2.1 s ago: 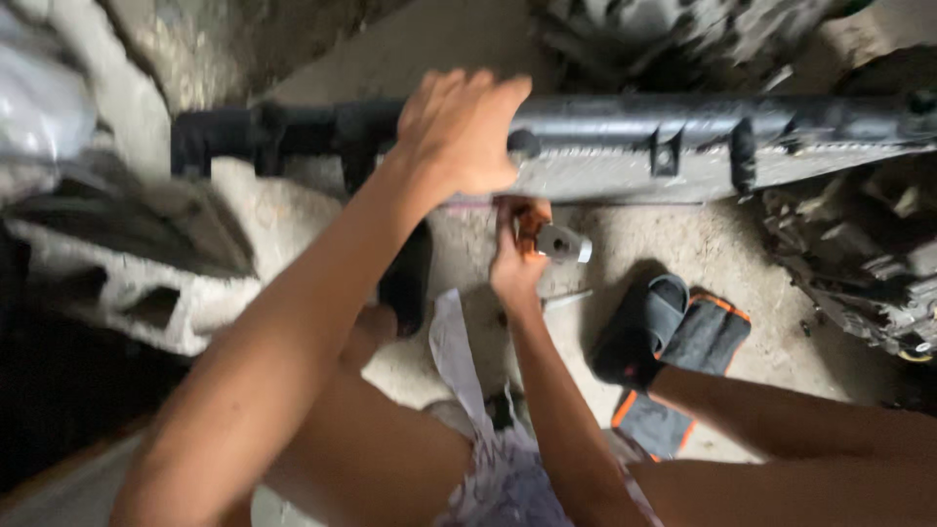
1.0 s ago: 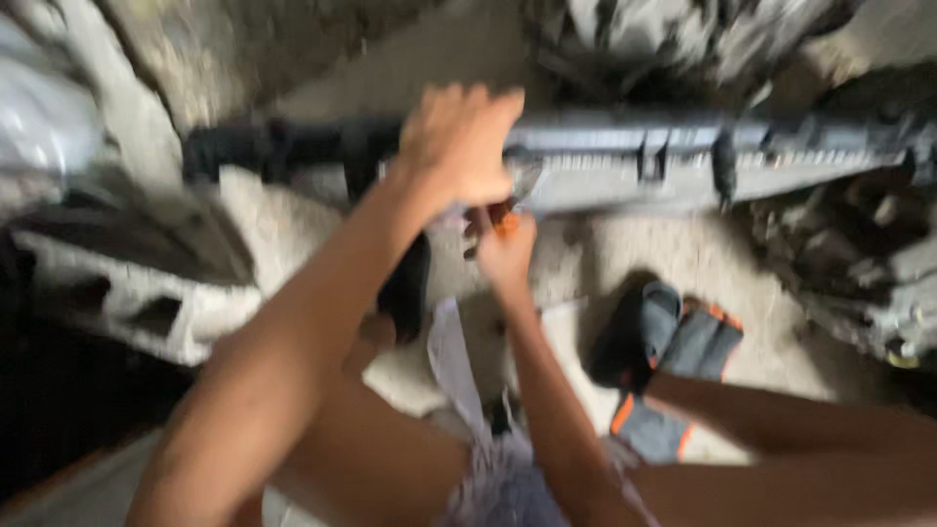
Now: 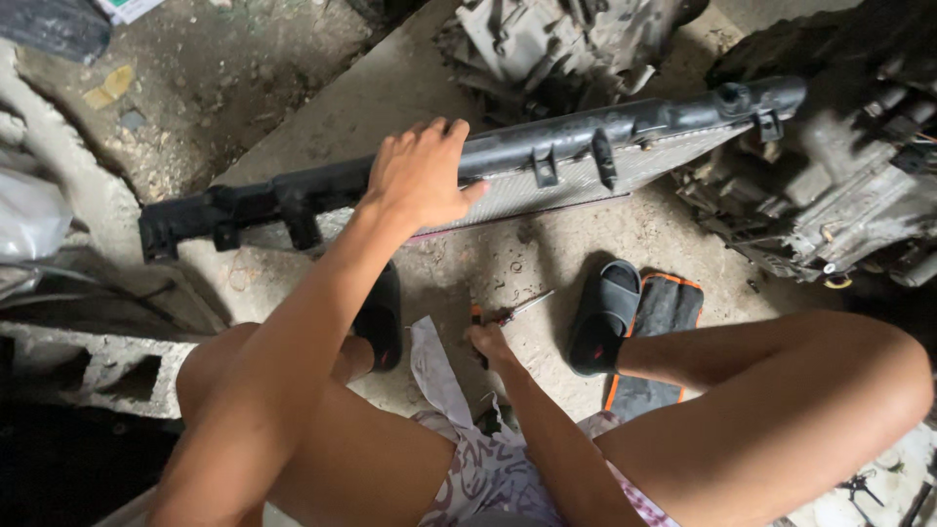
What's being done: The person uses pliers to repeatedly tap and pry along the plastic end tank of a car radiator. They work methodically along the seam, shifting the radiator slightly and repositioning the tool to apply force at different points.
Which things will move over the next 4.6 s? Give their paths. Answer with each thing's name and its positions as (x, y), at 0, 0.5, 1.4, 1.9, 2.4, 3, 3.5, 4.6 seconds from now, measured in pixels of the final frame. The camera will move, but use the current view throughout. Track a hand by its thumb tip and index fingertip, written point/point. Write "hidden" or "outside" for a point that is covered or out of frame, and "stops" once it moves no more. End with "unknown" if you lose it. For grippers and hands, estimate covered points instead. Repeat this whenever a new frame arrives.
car radiator with black plastic tank: (476, 179) (456, 180) (439, 197) (424, 203) (440, 199) stops
orange and black pliers: (476, 315) (469, 318) (660, 228) (652, 218) stops
left hand: (482, 190)/(457, 131) (453, 178)/(447, 124) (559, 169)/(532, 91) (544, 177)/(517, 120) (675, 247)/(625, 259) (689, 232)/(678, 250) (684, 240)/(669, 232) (686, 237)/(673, 237)
right hand: (451, 314)/(452, 328) (455, 324)/(484, 314) (662, 279)/(648, 266) (659, 278)/(650, 260) (654, 274)/(638, 264) (655, 279)/(648, 274) (652, 288)/(647, 263) (652, 289)/(648, 258)

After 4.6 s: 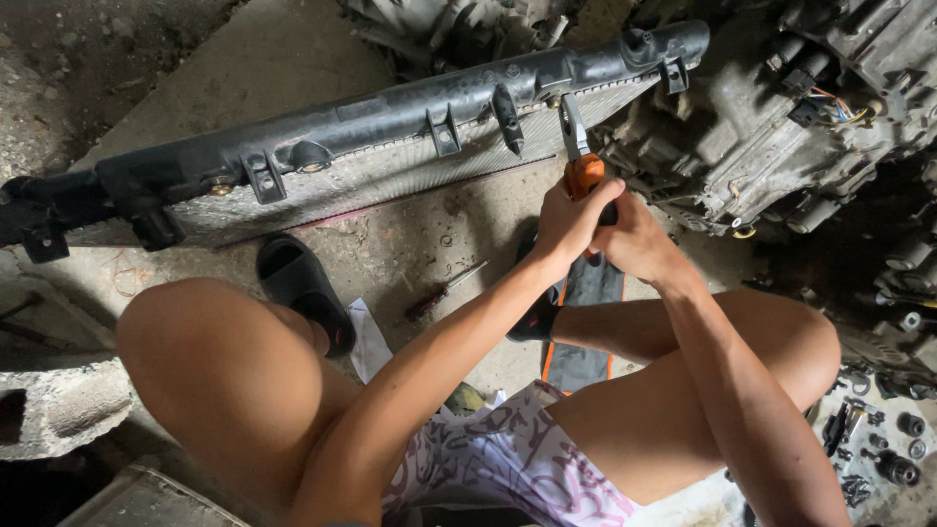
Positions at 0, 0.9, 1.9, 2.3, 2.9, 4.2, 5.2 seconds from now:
orange and black pliers: (584, 170) (579, 169) (598, 175) (595, 172) (588, 172) (556, 157) (569, 156)
left hand: (616, 184)/(605, 185) (611, 184)/(601, 191) (633, 190)/(612, 182) (629, 187)/(610, 181) (620, 187)/(602, 179) (592, 176)/(580, 178) (603, 173)/(588, 178)
right hand: (587, 239)/(583, 208) (587, 244)/(577, 205) (603, 251)/(596, 219) (600, 247)/(591, 227) (597, 249)/(595, 224) (553, 221)/(552, 218) (568, 224)/(564, 200)

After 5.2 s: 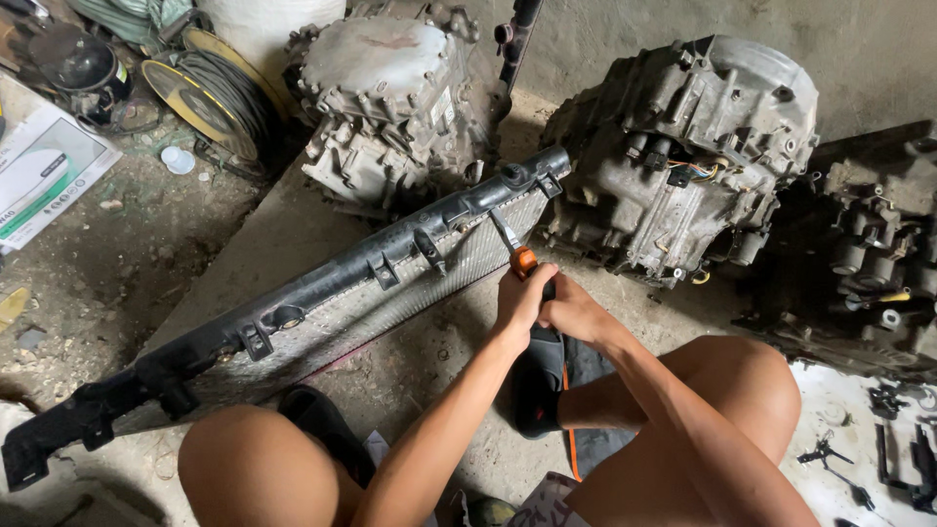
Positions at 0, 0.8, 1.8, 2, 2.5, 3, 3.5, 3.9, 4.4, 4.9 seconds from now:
orange and black pliers: (523, 259) (534, 260) (549, 257) (550, 256) (556, 256) (565, 256) (564, 257) (567, 254) (558, 262) (530, 292)
left hand: (552, 266)/(545, 272) (563, 270)/(552, 268) (578, 263)/(561, 272) (573, 262)/(566, 275) (583, 261)/(558, 265) (592, 261)/(567, 262) (588, 260)/(567, 263) (590, 256)/(574, 262) (583, 264)/(558, 256) (552, 303)/(555, 308)
right hand: (541, 315)/(533, 294) (551, 321)/(538, 302) (569, 316)/(556, 305) (562, 309)/(562, 313) (576, 317)/(568, 303) (586, 317)/(573, 299) (587, 318)/(583, 311) (579, 307)/(572, 299) (560, 325)/(552, 298) (536, 362)/(578, 354)

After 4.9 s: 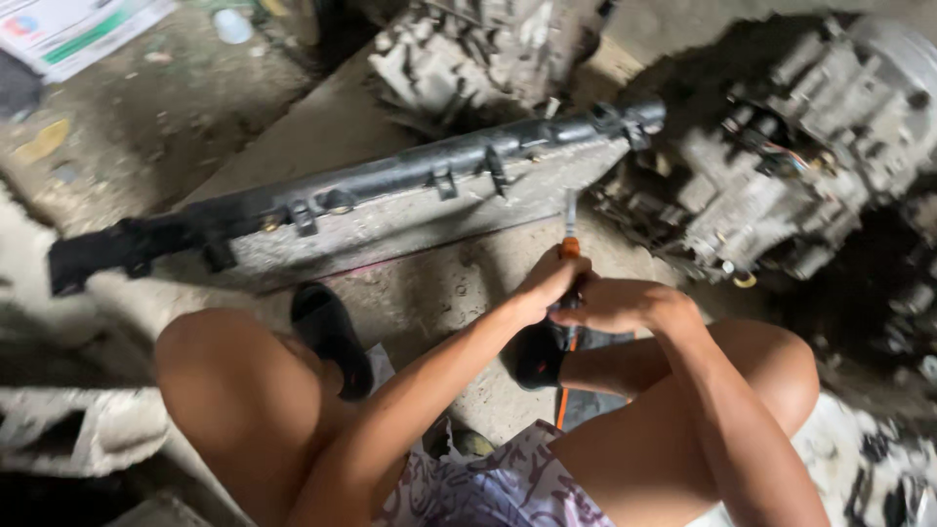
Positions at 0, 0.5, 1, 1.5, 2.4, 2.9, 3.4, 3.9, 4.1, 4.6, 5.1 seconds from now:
car radiator with black plastic tank: (373, 206) (373, 206) (373, 206) (373, 206) (373, 206) (385, 208) (410, 208) (410, 212) (412, 217) (414, 214) (418, 211)
orange and black pliers: (570, 249) (490, 288) (432, 309) (402, 295) (397, 260) (397, 262) (400, 275) (403, 286) (407, 288) stops
left hand: (589, 265)/(590, 271) (506, 308)/(503, 289) (447, 333)/(435, 277) (424, 308)/(403, 266) (415, 265)/(393, 230) (299, 220)/(261, 153) (333, 243)/(299, 188) (309, 245)/(301, 196) (308, 247)/(302, 199) (310, 247)/(303, 204) (318, 247)/(304, 199)
right hand: (558, 318)/(599, 322) (532, 275)/(500, 242) (495, 250)/(473, 250) (417, 376)/(408, 294) (396, 322)/(385, 310) (402, 311)/(384, 284) (394, 317)/(379, 287) (391, 314)/(389, 305) (391, 313)/(397, 308) (403, 334)/(403, 318) (410, 330)/(414, 303)

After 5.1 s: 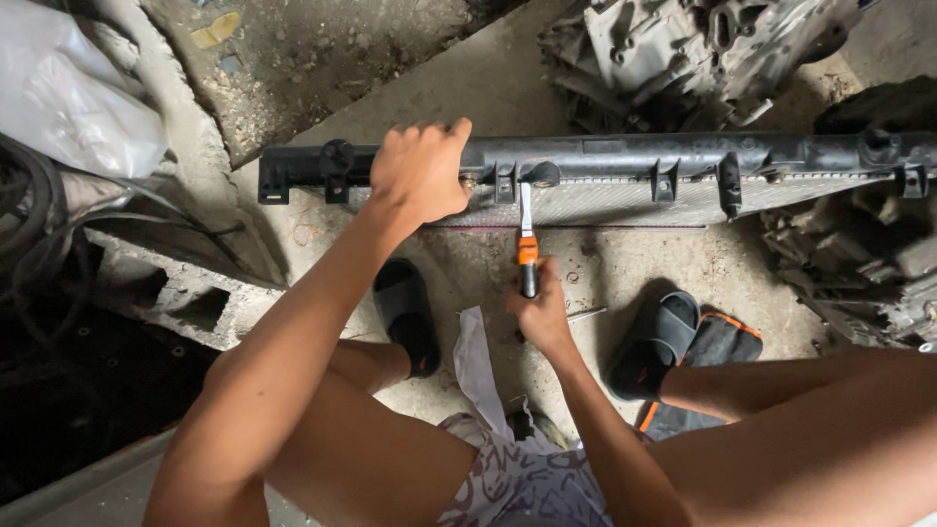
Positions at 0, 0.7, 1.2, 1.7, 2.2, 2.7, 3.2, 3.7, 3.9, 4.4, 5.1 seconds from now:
orange and black pliers: (527, 249) (518, 250) (514, 251) (513, 254) (514, 248) (511, 250) (505, 245) (504, 236) (503, 244) (503, 250) (511, 244)
left hand: (458, 188)/(458, 134) (452, 188)/(455, 132) (452, 186)/(452, 136) (450, 185)/(457, 134) (453, 187)/(456, 135) (449, 186)/(452, 138) (521, 266)/(487, 240) (526, 256)/(510, 242) (494, 207)/(489, 213) (477, 161)/(451, 134) (482, 165)/(454, 128)
right hand: (512, 296)/(523, 269) (504, 297)/(499, 282) (497, 288)/(497, 278) (494, 292)/(495, 282) (495, 285)/(492, 278) (498, 287)/(493, 279) (487, 283)/(491, 266) (481, 307)/(489, 257) (483, 308)/(492, 263) (483, 320)/(488, 295) (493, 299)/(524, 257)

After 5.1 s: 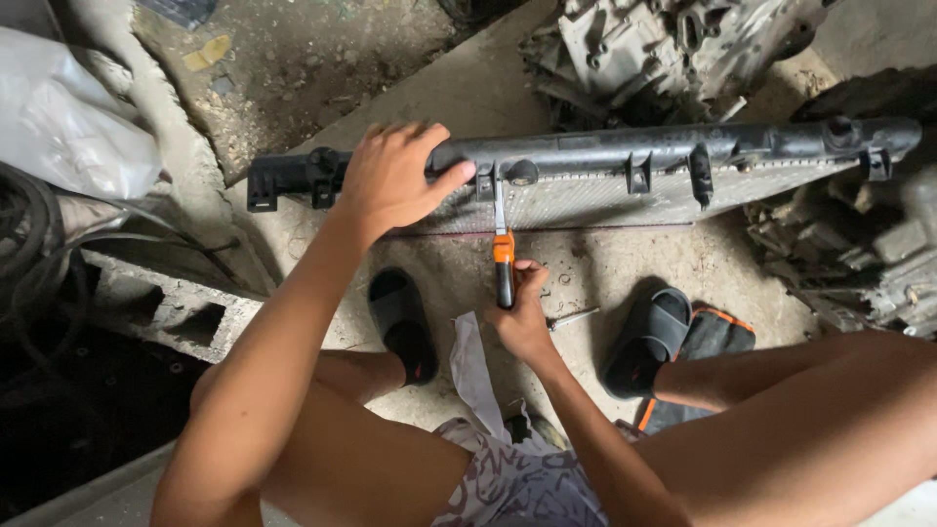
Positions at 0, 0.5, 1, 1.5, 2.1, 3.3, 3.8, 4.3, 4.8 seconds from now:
car radiator with black plastic tank: (559, 176) (551, 178) (523, 176) (514, 170) (519, 169) (579, 161) (601, 159) (617, 157) (627, 162)
orange and black pliers: (502, 249) (498, 280) (482, 284) (494, 270) (620, 226) (681, 164) (701, 168) (718, 165) (736, 173)
left hand: (468, 172)/(439, 138) (454, 210)/(455, 131) (441, 181)/(449, 122) (428, 176)/(435, 118) (431, 182)/(437, 122) (496, 187)/(501, 123) (509, 181)/(521, 121) (522, 187)/(534, 125) (524, 192)/(539, 143)
right hand: (487, 303)/(515, 261) (496, 318)/(490, 311) (479, 311)/(479, 298) (494, 305)/(493, 293) (574, 271)/(584, 257) (627, 211)/(624, 207) (644, 215)/(644, 203) (653, 211)/(658, 194) (673, 214)/(679, 201)

